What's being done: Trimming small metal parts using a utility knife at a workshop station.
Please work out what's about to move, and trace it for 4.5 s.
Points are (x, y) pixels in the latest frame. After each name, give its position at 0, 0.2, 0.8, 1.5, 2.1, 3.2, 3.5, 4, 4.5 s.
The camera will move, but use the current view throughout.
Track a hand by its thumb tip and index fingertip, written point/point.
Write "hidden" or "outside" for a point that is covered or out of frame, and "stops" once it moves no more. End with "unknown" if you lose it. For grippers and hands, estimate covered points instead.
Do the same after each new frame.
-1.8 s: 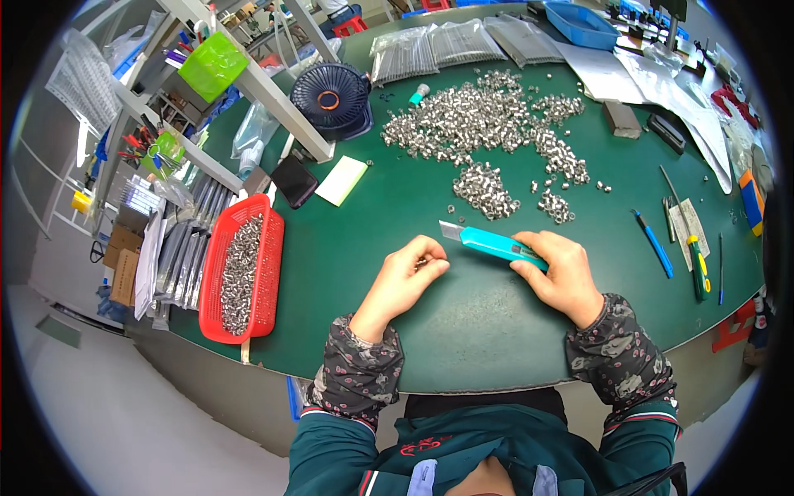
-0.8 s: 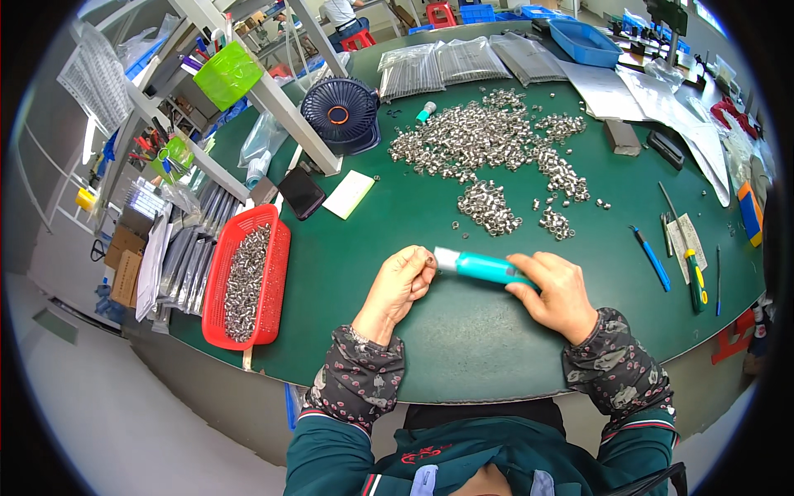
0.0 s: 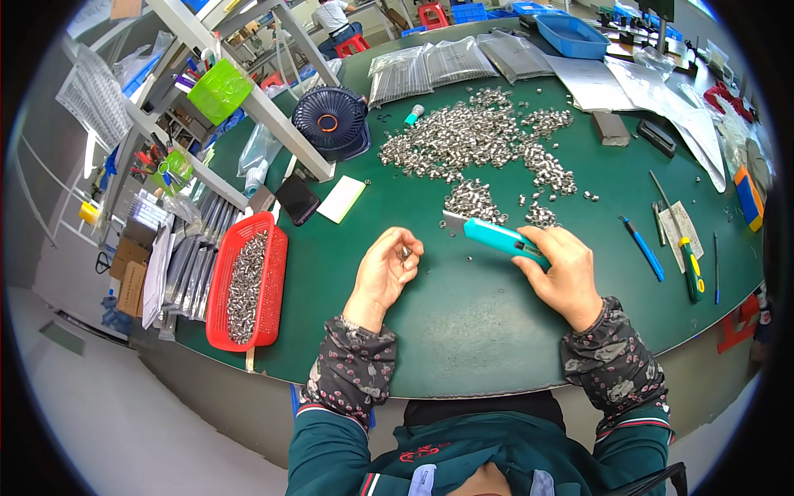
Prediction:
teal utility knife: (496, 237) (498, 233) (483, 254) (487, 248) (482, 257) (470, 270) (479, 257) (479, 259) (478, 264)
small metal ring: (442, 224) (440, 223) (420, 247) (417, 249) (415, 251) (420, 260) (413, 252) stops
left hand: (397, 227)/(407, 236) (433, 224)/(428, 222) (409, 246)/(415, 243) (408, 244)/(421, 251) (405, 245)/(422, 245) (414, 246)/(426, 260) (405, 243)/(423, 253) (403, 243)/(415, 246) (406, 245)/(418, 248)
right hand: (520, 262)/(523, 235) (520, 257)/(527, 231) (505, 275)/(508, 250) (506, 273)/(508, 249) (506, 277)/(507, 254) (501, 287)/(499, 260) (505, 277)/(507, 251) (506, 280)/(506, 254) (502, 283)/(504, 258)

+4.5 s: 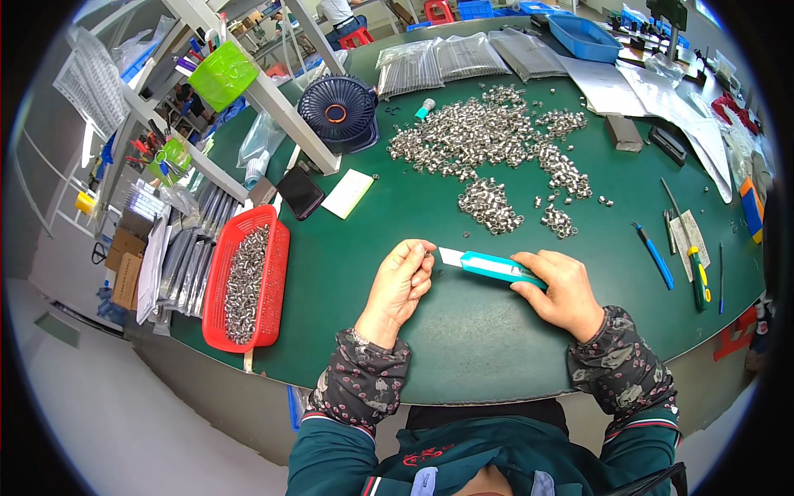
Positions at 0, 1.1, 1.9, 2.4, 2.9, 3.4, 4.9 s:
right hand: (516, 286)/(519, 261) (523, 288)/(521, 262) (512, 296)/(517, 271) (509, 298)/(513, 279) (520, 287)/(528, 262) (516, 293)/(519, 267) (515, 293)/(518, 267)

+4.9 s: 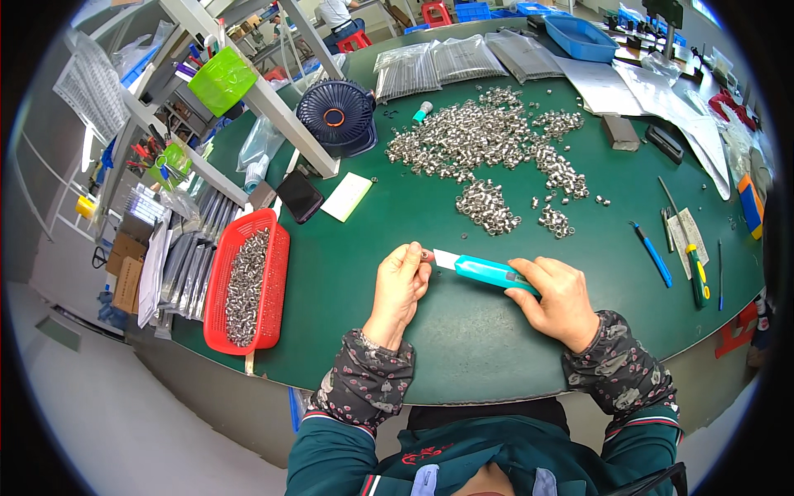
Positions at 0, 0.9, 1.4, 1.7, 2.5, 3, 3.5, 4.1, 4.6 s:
teal utility knife: (485, 272) (484, 270) (487, 278) (486, 276) (486, 278) (491, 268) (533, 209) (520, 215) (492, 260)
small metal ring: hidden hidden hidden hidden hidden hidden hidden (454, 202) (422, 245)
left hand: (412, 241)/(428, 257) (411, 241)/(424, 260) (412, 243)/(422, 244) (412, 245)/(421, 243) (407, 242)/(419, 242) (405, 242)/(419, 249) (436, 224)/(436, 223) (448, 210)/(441, 202) (414, 246)/(420, 242)
right hand: (512, 293)/(515, 267) (519, 289)/(519, 264) (517, 295)/(517, 271) (518, 295)/(516, 269) (517, 295)/(517, 270) (521, 289)/(523, 263) (543, 241)/(554, 215) (534, 245)/(546, 218) (513, 281)/(512, 260)

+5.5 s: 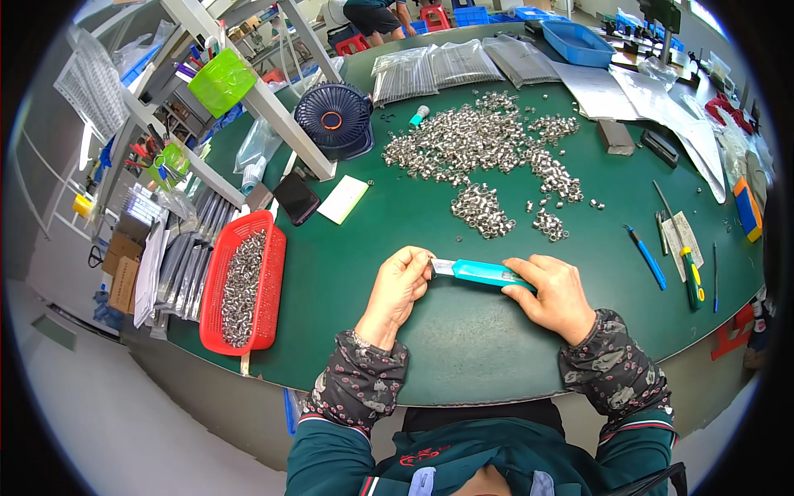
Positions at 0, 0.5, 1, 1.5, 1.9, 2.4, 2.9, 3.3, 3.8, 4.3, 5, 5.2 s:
teal utility knife: (483, 273) (494, 253) (486, 273) (486, 272) (483, 275) (492, 259) (486, 270) (485, 274) (517, 227) (512, 232) (515, 236) (500, 254)
small metal ring: (431, 259) (425, 258) (416, 248) (420, 251) (428, 256) (424, 256) (426, 252) (430, 256) hidden hidden hidden hidden
small metal ring: hidden hidden hidden hidden hidden hidden hidden hidden hidden hidden (446, 217) (430, 242)
left hand: (423, 253)/(431, 260) (416, 247)/(426, 265) (408, 246)/(419, 241) (412, 249)/(423, 242) (420, 252)/(431, 251) (414, 249)/(428, 251) (419, 253)/(424, 246) (427, 258)/(429, 250) (425, 236)/(427, 237) (449, 219)/(444, 213) (445, 220)/(440, 224) (423, 241)/(425, 237)
right hand: (508, 291)/(511, 268) (517, 279)/(521, 252) (514, 291)/(516, 265) (512, 291)/(515, 266) (507, 294)/(510, 271) (515, 282)/(521, 255) (510, 289)/(513, 265) (508, 294)/(509, 270) (532, 257)/(541, 231) (529, 261)/(538, 234) (531, 265)/(537, 239) (521, 274)/(524, 250)

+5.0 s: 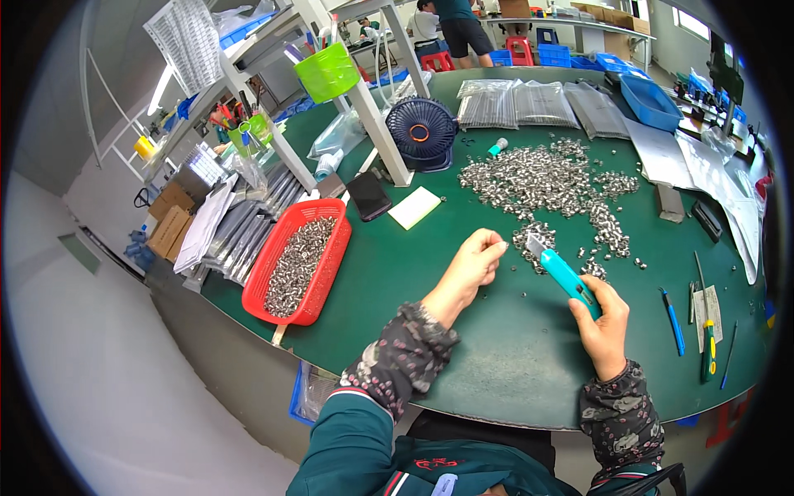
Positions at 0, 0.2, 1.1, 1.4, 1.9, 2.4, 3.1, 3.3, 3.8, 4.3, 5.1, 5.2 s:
teal utility knife: (563, 274) (547, 288) (531, 302) (530, 301) (528, 302) (526, 308) (532, 302) stops
small metal ring: (506, 244) (488, 264) (488, 277) (487, 279) (485, 282) (482, 292) (483, 271) (485, 270) (488, 279) (487, 282) (474, 260) (477, 263)
left hand: (504, 247)/(499, 250) (482, 261)/(484, 258) (484, 272)/(490, 275) (484, 270)/(487, 277) (483, 266)/(480, 283) (484, 278)/(476, 292) (477, 268)/(482, 269) (479, 270)/(483, 265) (486, 279)/(490, 271) (484, 279)/(488, 276) (467, 258)/(476, 255) (470, 261)/(481, 258)
right hand: (572, 304)/(582, 281) (561, 310)/(568, 289) (547, 323)/(556, 302) (548, 322)/(556, 299) (548, 324)/(556, 300) (549, 327)/(554, 301) (551, 324)/(558, 299) (548, 322)/(554, 302) (546, 326)/(549, 311) (553, 319)/(560, 297) stops

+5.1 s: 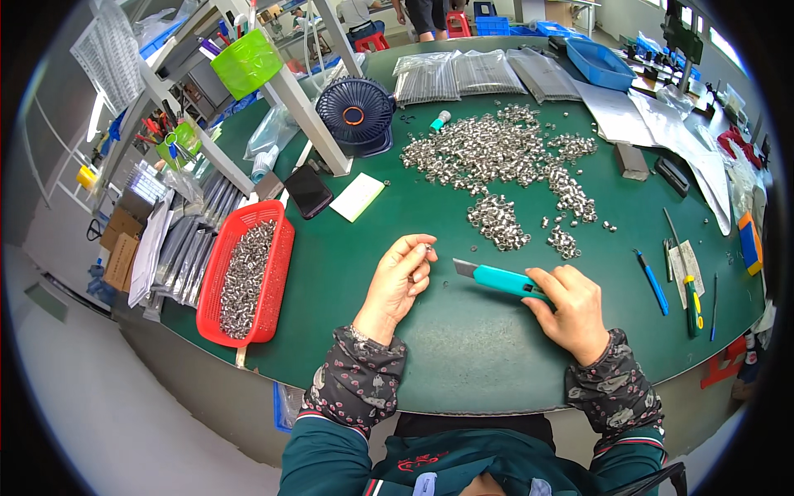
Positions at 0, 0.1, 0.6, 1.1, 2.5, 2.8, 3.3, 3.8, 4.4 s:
small metal ring: (429, 247) (433, 250) (440, 257) (447, 260) (441, 257) (441, 261) (440, 257) (445, 254) (446, 262)
left hand: (421, 246)/(431, 241) (425, 248)/(436, 244) (432, 252)/(444, 251) (440, 258)/(449, 251) (434, 252)/(443, 253) (436, 255)/(446, 259) (431, 252)/(444, 251) (437, 257)/(441, 248) (441, 263)/(444, 256)
right hand: (528, 306)/(530, 279) (528, 304)/(531, 278) (518, 305)/(522, 283) (515, 307)/(515, 289) (512, 307)/(517, 286) (519, 303)/(526, 277) (525, 296)/(532, 270) (519, 302)/(525, 277) (525, 298)/(530, 274)

